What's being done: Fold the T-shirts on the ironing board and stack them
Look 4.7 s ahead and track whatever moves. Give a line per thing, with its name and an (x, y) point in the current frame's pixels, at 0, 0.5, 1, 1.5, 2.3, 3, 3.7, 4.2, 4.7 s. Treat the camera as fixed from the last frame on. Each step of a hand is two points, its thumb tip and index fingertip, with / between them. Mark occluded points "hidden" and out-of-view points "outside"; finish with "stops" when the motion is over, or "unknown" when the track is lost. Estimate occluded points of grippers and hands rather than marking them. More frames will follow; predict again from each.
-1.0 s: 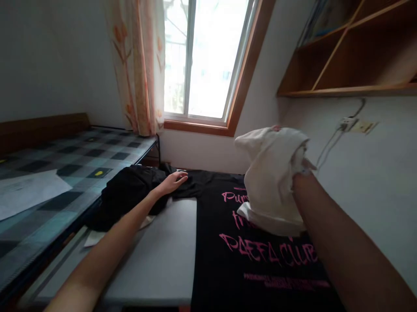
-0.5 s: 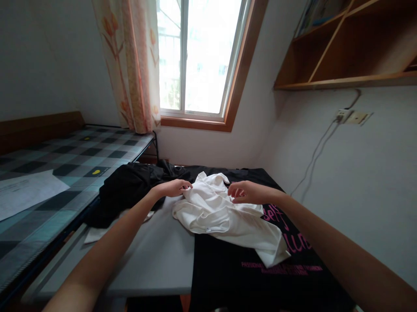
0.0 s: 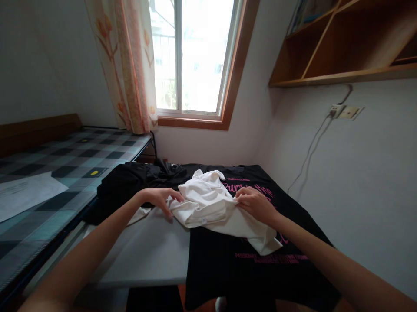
white T-shirt: (216, 208) (243, 184) (252, 187) (232, 196) (220, 200) (229, 200) (276, 187) (249, 244) (248, 243)
left hand: (171, 219)/(184, 205) (201, 167)/(198, 171) (191, 163)/(194, 163) (191, 184)/(193, 183) (174, 197)/(173, 194) (177, 178)/(178, 176) (200, 151)/(203, 150) (196, 189)/(197, 186) (208, 198)/(208, 194)
right hand: (235, 203)/(234, 205) (280, 159)/(271, 162) (284, 181)/(284, 182) (294, 229)/(285, 218) (270, 231)/(271, 225) (261, 205)/(257, 198) (337, 162)/(332, 154) (292, 202)/(291, 195) (275, 198)/(270, 196)

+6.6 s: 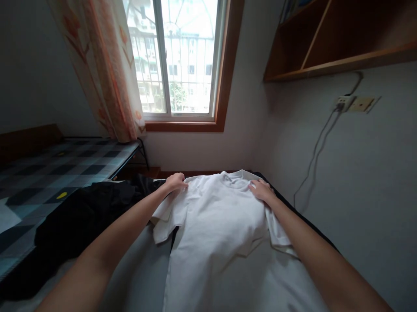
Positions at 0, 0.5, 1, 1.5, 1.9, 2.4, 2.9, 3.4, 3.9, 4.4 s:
white T-shirt: (225, 238) (224, 233) (224, 229) (224, 230) (224, 230) (229, 239) (228, 241) (230, 238) stops
left hand: (187, 185)/(184, 184) (182, 181)/(188, 178) (174, 185)/(180, 174) (174, 193)/(171, 194) (149, 171)/(147, 170) (199, 196)/(199, 192) (196, 195)/(199, 191) stops
right hand: (249, 184)/(251, 181) (248, 178)/(248, 178) (238, 175)/(239, 174) (238, 175)/(238, 176) (237, 178)/(236, 176) (259, 202)/(266, 201) (256, 194)/(266, 199) (273, 182)/(273, 184) (262, 182)/(268, 174) (264, 188)/(270, 183)

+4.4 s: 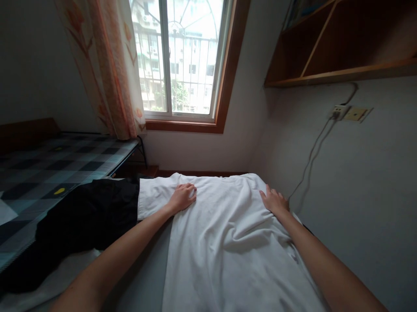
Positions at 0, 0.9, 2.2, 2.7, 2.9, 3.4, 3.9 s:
white T-shirt: (227, 236) (242, 273) (254, 292) (255, 295) (255, 296) (236, 256) (236, 256)
left hand: (195, 194)/(197, 191) (174, 240)/(166, 242) outside/(170, 295) outside/(166, 310) outside (167, 239)/(169, 227) (156, 219)/(165, 209)
right hand: (261, 190)/(267, 186) (315, 258)/(323, 263) outside outside outside (307, 248)/(302, 245) (203, 210)/(201, 208)

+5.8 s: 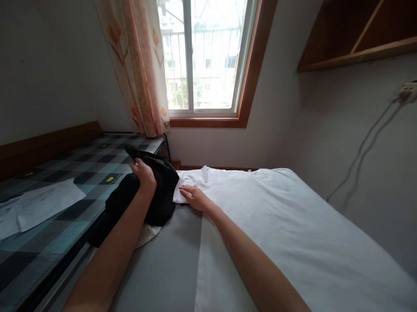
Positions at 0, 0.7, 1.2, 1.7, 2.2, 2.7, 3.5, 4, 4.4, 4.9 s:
black Nike T-shirt: hidden (177, 196) (170, 194) (188, 185) (190, 197) (191, 203) stops
right hand: (178, 192)/(176, 194) (197, 177)/(192, 181) (200, 176)/(201, 173) (204, 167)/(202, 165) (246, 170)/(252, 162) (211, 175)/(206, 172) (225, 175)/(223, 169) (226, 179)/(224, 177) (221, 190)/(220, 188) (220, 185)/(215, 184)

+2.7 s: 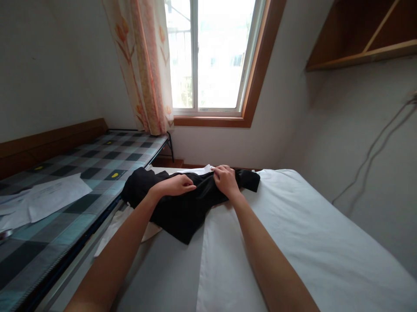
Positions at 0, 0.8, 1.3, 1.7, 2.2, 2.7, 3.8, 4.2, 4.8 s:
black Nike T-shirt: (194, 201) (194, 202) (194, 201) (193, 204) (192, 201) (195, 201) (187, 232) (197, 267) (199, 257)
left hand: (196, 188)/(188, 195) (195, 189)/(204, 184) (187, 184)/(192, 184) (194, 197)/(199, 191) (179, 179)/(181, 180) (185, 200)/(189, 172) (145, 248)/(145, 239) (132, 294)/(140, 265) (127, 276)/(137, 256)
right hand: (215, 173)/(210, 171) (229, 175)/(227, 168) (230, 178)/(227, 177) (225, 189)/(224, 187) (224, 184)/(218, 183) (229, 178)/(226, 177) (253, 221)/(254, 219) outside/(260, 271) (268, 285)/(251, 261)

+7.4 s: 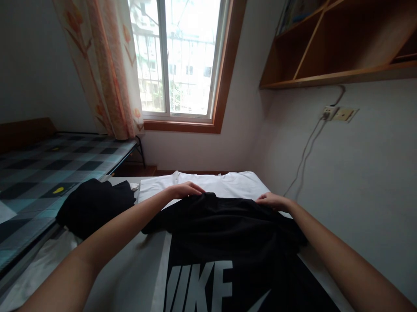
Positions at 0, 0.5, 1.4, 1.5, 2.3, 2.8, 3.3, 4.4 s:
black Nike T-shirt: (235, 258) (233, 232) (218, 230) (218, 230) (216, 224) (217, 218) (219, 220) (219, 224)
left hand: (204, 195)/(206, 193) (198, 168)/(206, 169) (181, 176)/(175, 176) (178, 172)/(172, 173) (198, 174)/(196, 174) (198, 168)/(201, 164) (184, 172)/(182, 169) (186, 185)/(188, 180)
right hand: (251, 203)/(258, 205) (270, 166)/(268, 163) (235, 180)/(236, 176) (235, 180)/(236, 177) (233, 174)/(231, 173) (235, 166)/(232, 165) (246, 175)/(247, 172) (238, 180)/(242, 176)

